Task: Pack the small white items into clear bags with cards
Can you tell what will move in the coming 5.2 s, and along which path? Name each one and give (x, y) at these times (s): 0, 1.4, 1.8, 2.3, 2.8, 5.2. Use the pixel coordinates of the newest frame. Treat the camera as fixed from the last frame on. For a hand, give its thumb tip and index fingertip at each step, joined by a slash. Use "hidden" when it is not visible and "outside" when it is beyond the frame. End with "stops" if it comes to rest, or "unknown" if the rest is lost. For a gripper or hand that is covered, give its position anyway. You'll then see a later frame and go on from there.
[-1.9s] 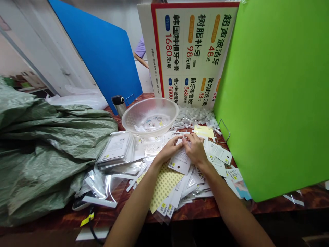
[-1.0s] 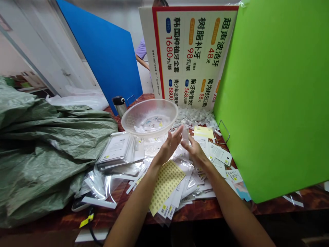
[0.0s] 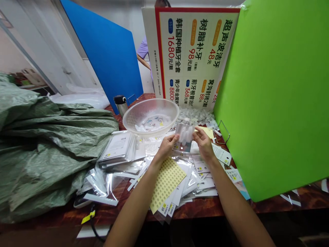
clear bag with printed card: (184, 139) (186, 147) (186, 147) (183, 138) outside hidden
left hand: (181, 135)/(183, 142) (185, 141)/(187, 143) (186, 142)/(188, 143) (181, 132)/(181, 133) outside outside
right hand: (193, 133)/(193, 127) (191, 138)/(188, 136) (190, 139)/(189, 136) (190, 127)/(191, 126) unknown

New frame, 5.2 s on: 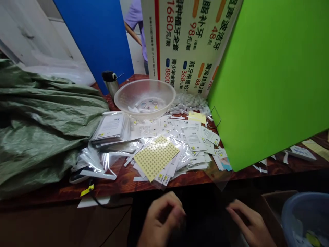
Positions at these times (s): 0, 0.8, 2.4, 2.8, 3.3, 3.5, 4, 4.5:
handful of small white items: hidden (186, 106) (142, 102) (186, 102) (181, 117) stops
left hand: (182, 206)/(182, 219) (172, 112)/(173, 120) (174, 116)/(175, 117) (175, 114)/(177, 117) (181, 121)/(180, 119) (183, 121)/(181, 119) (179, 118)/(180, 115) (177, 123)/(179, 113)
right hand: (227, 207)/(225, 208) (184, 112)/(183, 109) (144, 107)/(143, 106) (179, 105)/(185, 106) (181, 117)/(180, 118) (180, 120)/(182, 119) (181, 117)/(178, 113) unknown

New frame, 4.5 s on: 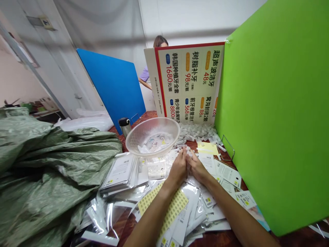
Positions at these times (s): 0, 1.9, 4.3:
clear bag with printed card: hidden (199, 167) (189, 170)
handful of small white items: (187, 152) (212, 153) hidden
left hand: (186, 160)/(186, 147) (191, 163)/(195, 162) (189, 160)/(181, 165)

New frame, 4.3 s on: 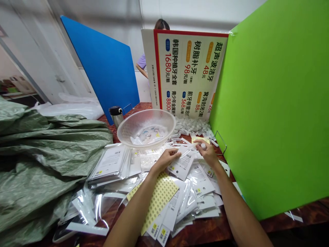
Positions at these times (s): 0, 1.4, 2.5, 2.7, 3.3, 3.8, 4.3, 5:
handful of small white items: hidden (195, 150) (202, 144) (203, 144) (199, 146) (196, 147) (205, 141) (201, 143)
left hand: (183, 153)/(174, 158) (184, 157)/(185, 157) (184, 157)/(185, 157) (184, 157)/(186, 155) (184, 156)/(186, 154) (185, 156)/(186, 153) stops

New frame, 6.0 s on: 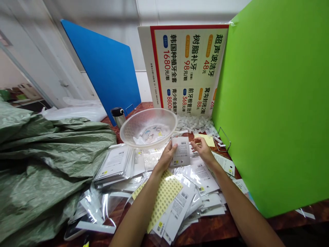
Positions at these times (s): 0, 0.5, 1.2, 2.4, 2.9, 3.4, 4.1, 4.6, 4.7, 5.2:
clear bag with printed card: (180, 152) (182, 145) (182, 147) (180, 145) (191, 143) (187, 152) (186, 148) (185, 149) (185, 148) (186, 152)
left hand: (178, 144)/(179, 137) (179, 145)/(180, 136) (185, 150)/(186, 141) (182, 145)/(179, 140) (184, 147)/(185, 140) (182, 147)/(178, 155) (182, 147)/(181, 152) (181, 146)/(180, 152) (180, 146)/(180, 151) (182, 149)/(181, 154)
right hand: (191, 142)/(192, 140) (188, 145)/(188, 138) (188, 149)/(185, 141) (191, 145)/(191, 140) (193, 141)/(192, 140) (190, 145)/(189, 143) (192, 143)/(190, 142) (191, 146)/(192, 135) (193, 145)/(195, 132) (196, 146)/(196, 140)

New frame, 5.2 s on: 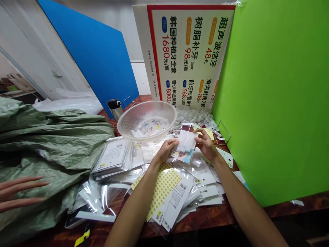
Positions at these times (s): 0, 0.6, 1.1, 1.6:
clear bag with printed card: (186, 145) (186, 147) (186, 147) (203, 129)
left hand: (181, 142)/(180, 147) (182, 143)/(180, 148) (181, 140)/(182, 140) (177, 139)/(182, 133)

